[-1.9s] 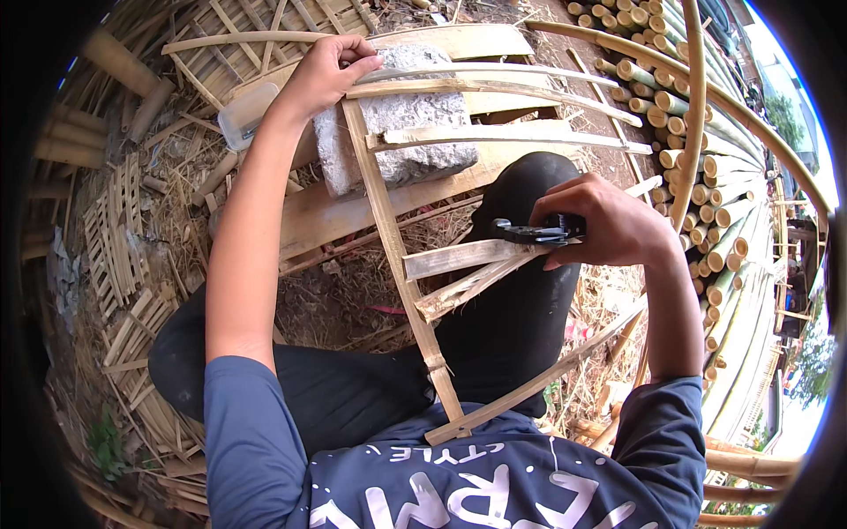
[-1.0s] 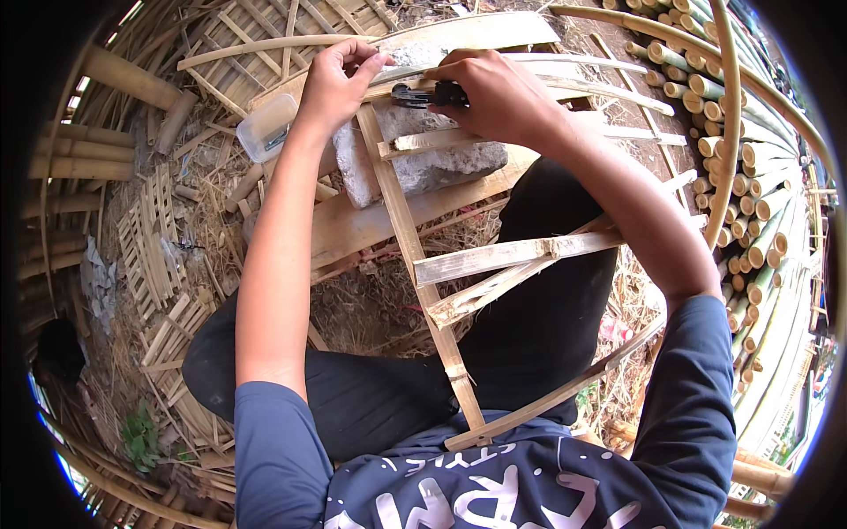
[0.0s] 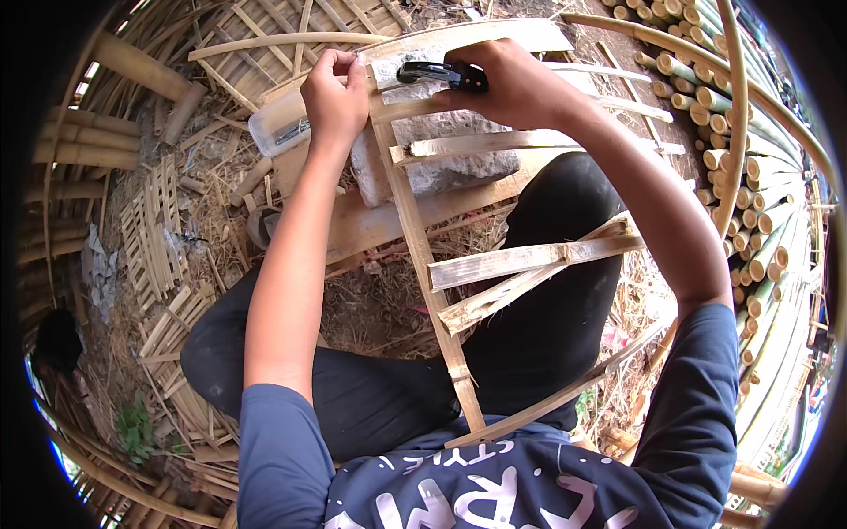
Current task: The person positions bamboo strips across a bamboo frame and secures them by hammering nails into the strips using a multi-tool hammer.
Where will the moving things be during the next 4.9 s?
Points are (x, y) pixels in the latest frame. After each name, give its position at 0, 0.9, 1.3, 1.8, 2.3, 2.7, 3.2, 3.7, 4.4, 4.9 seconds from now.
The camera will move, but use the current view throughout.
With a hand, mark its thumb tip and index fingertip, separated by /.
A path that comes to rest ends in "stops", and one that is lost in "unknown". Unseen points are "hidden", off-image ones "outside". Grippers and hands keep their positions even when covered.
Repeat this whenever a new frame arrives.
thin greyish bamboo strip: (549, 66) (567, 67) (559, 67) (544, 66) (537, 63) stops
left hand: (359, 59)/(355, 62) (360, 54)/(358, 61) (372, 57)/(366, 64) (372, 57)/(365, 63) (384, 59)/(378, 54) (356, 70)/(348, 73) (362, 67)/(358, 71) (366, 72)/(361, 75) (391, 66)/(389, 60) (393, 69)/(391, 61)
right hand: (440, 103)/(459, 85) (462, 79)/(470, 56) (460, 79)/(468, 60) (467, 83)/(465, 61) (460, 82)/(454, 63) stops

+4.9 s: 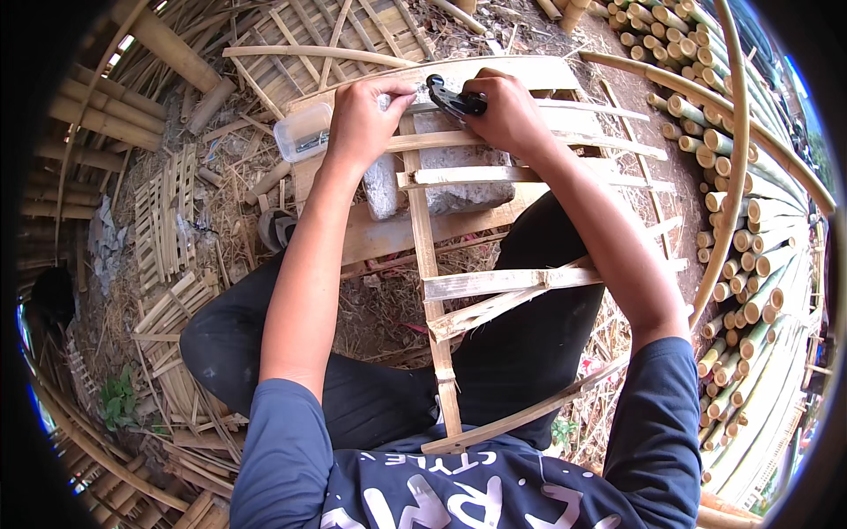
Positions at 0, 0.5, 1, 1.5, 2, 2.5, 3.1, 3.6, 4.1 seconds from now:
black multi-tool hammer: (458, 102) (459, 102) (461, 101) (461, 101) (460, 100) (502, 48) (553, 66) (455, 103) (456, 67)
slatted bamboo frame: (475, 283) (476, 283) (479, 279) (482, 277) (478, 277) (482, 279) (491, 273) (483, 275) (492, 275)
thin greyish bamboo strip: (540, 103) (541, 103) (540, 103) (542, 103) (541, 102) (513, 103) (522, 102) (543, 101) (554, 101)
right hand: (471, 114)/(467, 94) (463, 113)/(466, 97) (470, 111)/(467, 93) (461, 111)/(466, 92) (464, 110)/(466, 93) (473, 65)/(494, 40) (544, 40)/(526, 53) (461, 119)/(463, 95) (465, 105)/(462, 68)

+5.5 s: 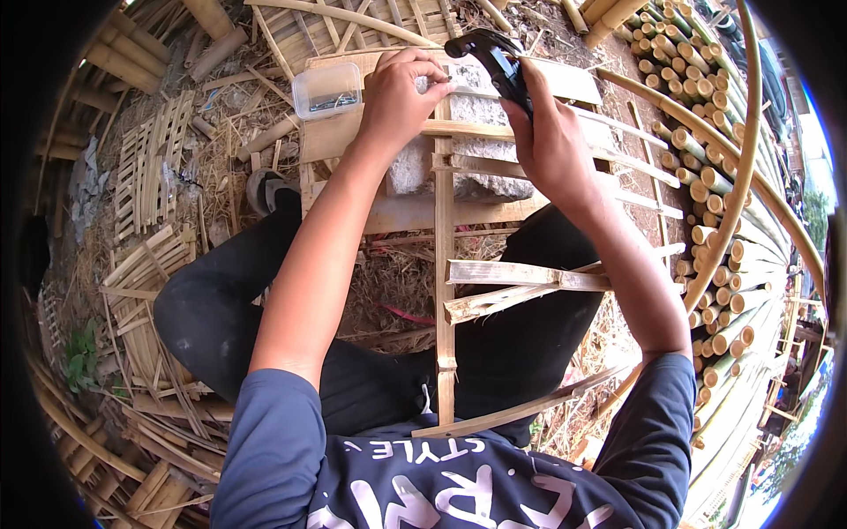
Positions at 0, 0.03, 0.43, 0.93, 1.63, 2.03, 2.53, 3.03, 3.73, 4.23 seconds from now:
black multi-tool hammer: (500, 66) (488, 74) (505, 61) (481, 36) (469, 42) stops
slatted bamboo frame: (496, 272) (496, 271) (491, 272) (479, 258) (475, 252) (476, 255) (482, 264) (506, 269) (502, 267) (506, 262)
left hand: (446, 86)/(437, 81) (447, 86)/(437, 81) (446, 87)/(435, 82) (448, 87)/(437, 80) (435, 79)/(427, 66) (486, 171)/(466, 123) (482, 128)/(486, 113) (549, 208)/(495, 135) (524, 216)/(476, 137) (527, 215)/(480, 125)
right hand: (502, 108)/(506, 73) (503, 110)/(507, 74) (499, 87)/(515, 66) (440, 66)/(496, 60) (434, 75)/(486, 62) (434, 72)/(488, 63) (434, 75)/(489, 67) (438, 73)/(492, 66) (437, 72)/(491, 61) (441, 70)/(493, 58)

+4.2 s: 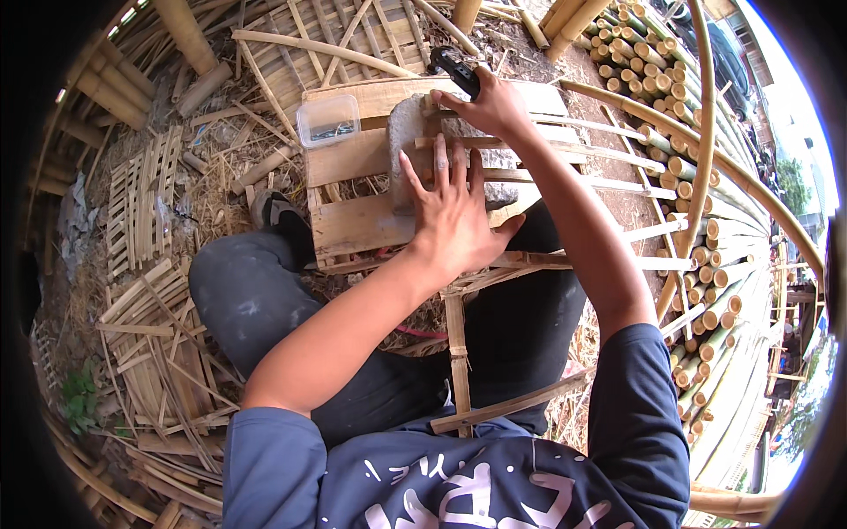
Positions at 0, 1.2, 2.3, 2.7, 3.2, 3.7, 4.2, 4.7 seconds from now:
black multi-tool hammer: (458, 71) (473, 75) (475, 83) (467, 91) (516, 76) (521, 104) (548, 99) (531, 110)
thin greyish bamboo strip: (548, 119) (564, 123) (564, 123) (564, 123) (564, 123) (564, 123) (608, 137) (575, 138)
left hand: (517, 217)/(471, 144) (517, 219)/(477, 148) (510, 216)/(477, 149) (508, 216)/(477, 149) (507, 217)/(474, 148) (502, 213)/(469, 148) (515, 210)/(486, 135) (507, 212)/(474, 146)
right hand: (432, 99)/(474, 85) (474, 89)/(480, 77) (487, 114)/(487, 82) (481, 114)/(481, 79) (507, 98)/(524, 83) (520, 117)/(532, 109) (541, 108)/(555, 107) (526, 117)/(539, 113)

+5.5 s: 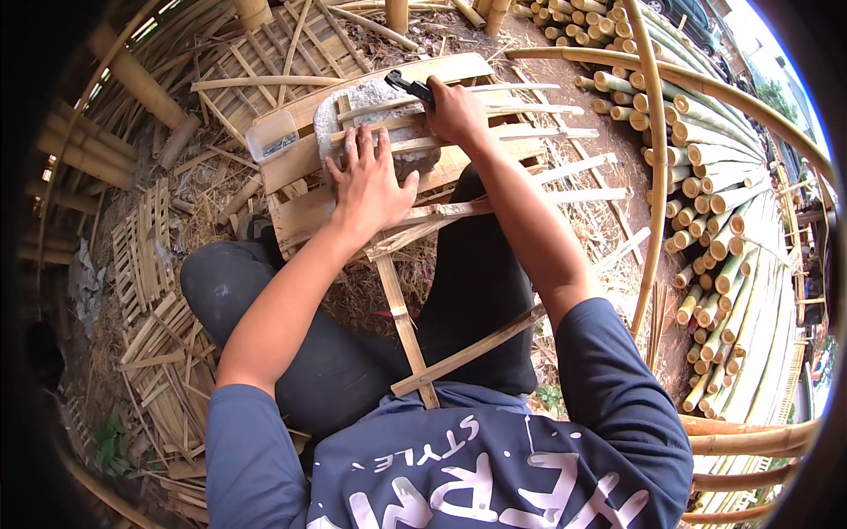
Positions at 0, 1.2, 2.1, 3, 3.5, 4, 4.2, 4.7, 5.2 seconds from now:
black multi-tool hammer: (416, 90) (408, 96) (394, 106) (398, 105) (403, 102) (407, 103) stops
slatted bamboo frame: (433, 214) (421, 222) (398, 232) (395, 236) (402, 235) (408, 235) stops
thin greyish bamboo strip: (478, 89) (469, 88) (461, 89) (463, 90) (450, 90) stops
left hand: (409, 173)/(376, 129) (409, 172)/(373, 135) (368, 131)/(361, 132) (360, 124)/(359, 122) (337, 98)/(335, 89) (347, 107)/(345, 103) (345, 108)/(343, 105) (346, 108)/(344, 105) (349, 113)/(344, 111)

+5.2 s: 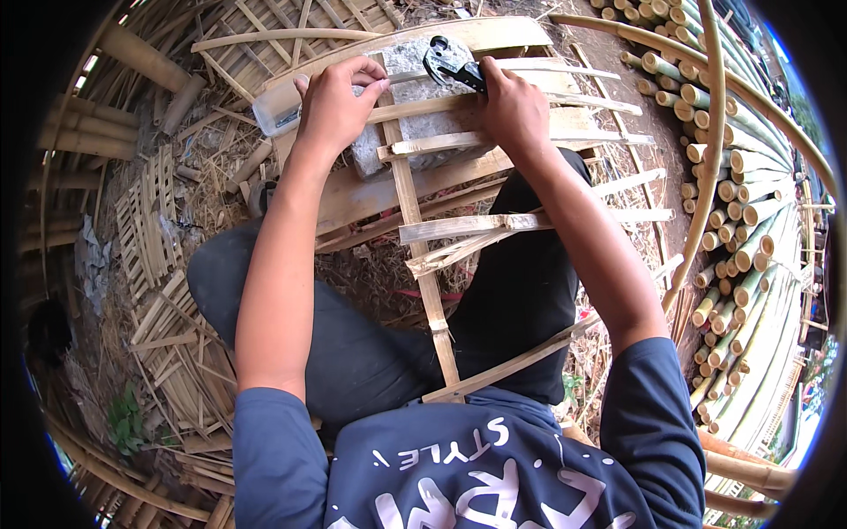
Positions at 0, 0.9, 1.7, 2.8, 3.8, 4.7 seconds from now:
black multi-tool hammer: (459, 70) (459, 71) (457, 69) (440, 51) (752, 311) (685, 323)
slatted bamboo frame: (451, 227) (453, 228) (452, 226) (457, 229) (473, 214) (482, 199)
thin greyish bamboo strip: (511, 65) (509, 64) (509, 65) (524, 62) (528, 58) (534, 50)
left hand: (384, 82)/(377, 78) (383, 66)/(378, 62) (389, 68)/(386, 61) (392, 75)/(387, 71) (399, 75)/(395, 69) (403, 67)/(399, 60)
right hand: (481, 90)/(483, 64) (482, 90)/(485, 68) (487, 81)/(486, 73) (436, 73)/(448, 51) (736, 290)/(732, 295) (665, 301)/(666, 306)

